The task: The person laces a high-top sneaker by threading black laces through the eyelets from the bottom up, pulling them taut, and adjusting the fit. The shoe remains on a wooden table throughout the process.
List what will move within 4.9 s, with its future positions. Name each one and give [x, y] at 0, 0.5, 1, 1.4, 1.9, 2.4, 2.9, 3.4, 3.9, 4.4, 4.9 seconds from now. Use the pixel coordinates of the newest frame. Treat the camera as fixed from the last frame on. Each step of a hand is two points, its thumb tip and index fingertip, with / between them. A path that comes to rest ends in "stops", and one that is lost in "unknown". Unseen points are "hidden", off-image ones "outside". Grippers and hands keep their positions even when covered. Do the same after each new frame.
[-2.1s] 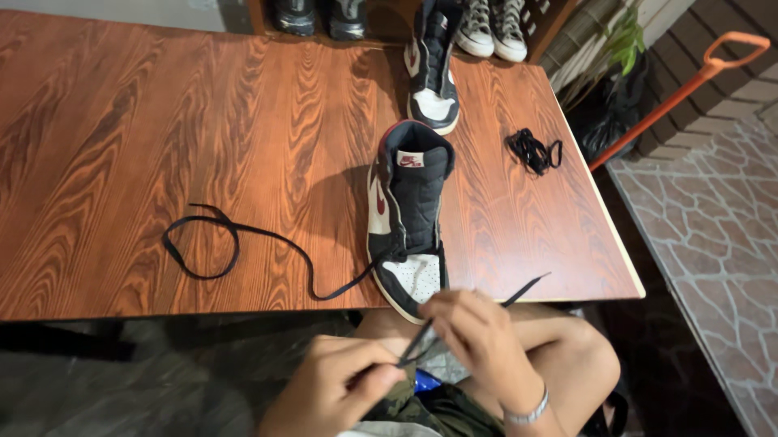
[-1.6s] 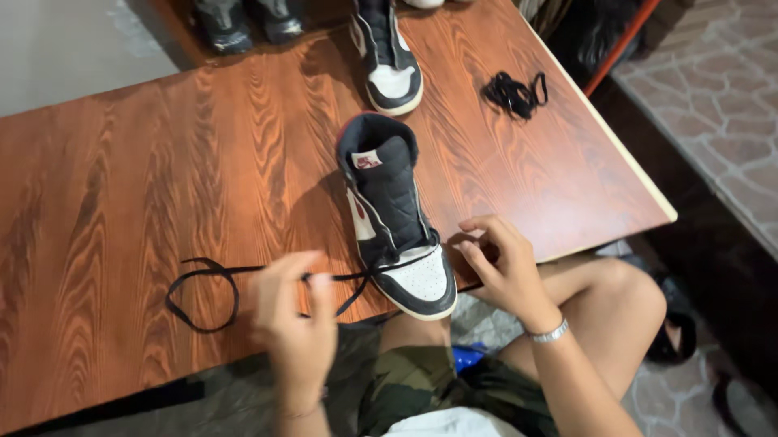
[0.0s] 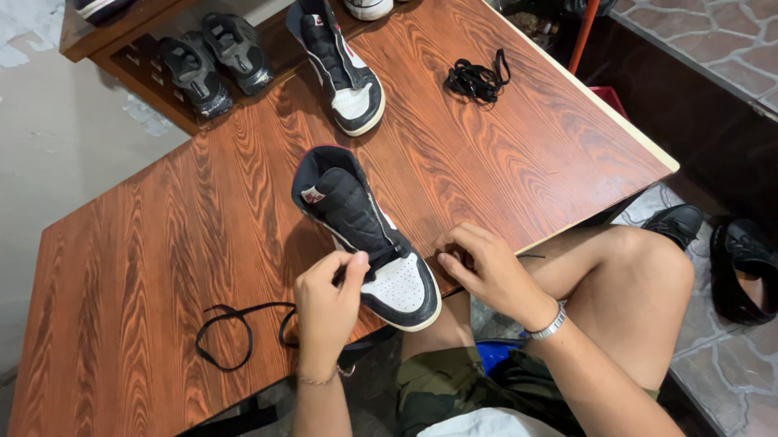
black shoelace: [377, 260] [354, 283] [380, 270] [391, 262] [391, 247] [358, 286] [368, 260] [358, 267] [388, 241] [384, 242] [392, 241]
left hand: [361, 255]/[357, 264] [390, 315]/[390, 312] [341, 329]/[353, 325] [368, 313]/[373, 309] [371, 287]/[366, 267] [427, 247]/[413, 209] [339, 289]/[339, 267] [294, 305]/[295, 288] [370, 323]/[368, 305] [380, 296]/[376, 289] [384, 294]/[383, 289]
right hand: [441, 258]/[440, 250] [393, 311]/[391, 302] [418, 235]/[419, 222] [427, 220]/[430, 217] [461, 177]/[465, 154] [437, 249]/[429, 244] [449, 191]/[443, 202] [462, 183]/[456, 190] [461, 184]/[456, 151] [443, 203]/[432, 179] [445, 207]/[438, 181]

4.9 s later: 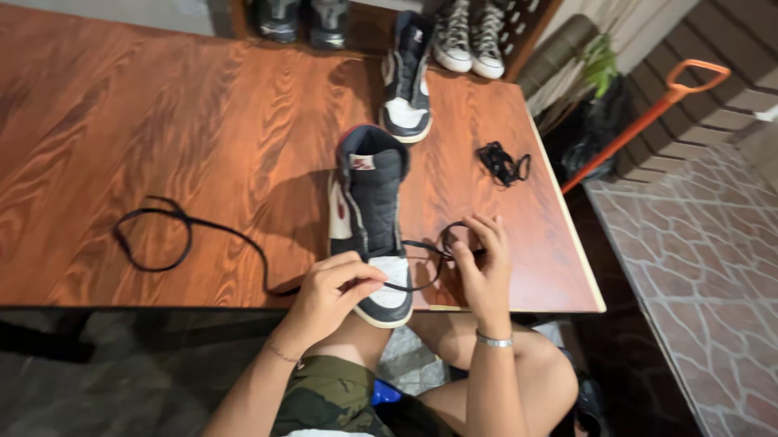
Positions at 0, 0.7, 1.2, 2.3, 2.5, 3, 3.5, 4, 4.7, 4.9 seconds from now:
black shoelace: [406, 244] [407, 240] [411, 239] [413, 249] [412, 247] [405, 237] [377, 258] [382, 247] [374, 246] [372, 249]
left hand: [378, 283]/[379, 278] [374, 280]/[372, 277] [375, 278]/[373, 274] [379, 281]/[377, 278] [383, 281]/[383, 271] [371, 266]/[373, 251] [357, 247]/[353, 236] [377, 242]/[364, 231] [371, 239]/[356, 235] [364, 241]/[349, 241]
right hand: [460, 244]/[466, 221] [461, 242]/[466, 224] [470, 240]/[474, 227] [457, 244]/[459, 231] [423, 281]/[424, 260] [386, 273]/[388, 268] [389, 243]/[392, 242] [386, 247]/[391, 242] [381, 243]/[385, 242] [375, 242]/[381, 238]

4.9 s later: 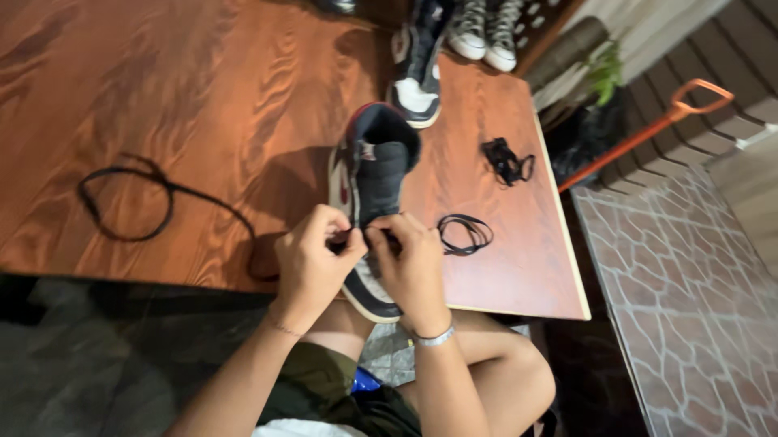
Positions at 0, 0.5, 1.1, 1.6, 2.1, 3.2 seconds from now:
black shoelace: [365, 237] [359, 236] [359, 239] [363, 232] [362, 231] [338, 211]
left hand: [357, 227]/[342, 224] [353, 227]/[336, 223] [347, 231]/[345, 222] [355, 232]/[351, 228] [309, 207]/[308, 206] [233, 171]/[228, 169]

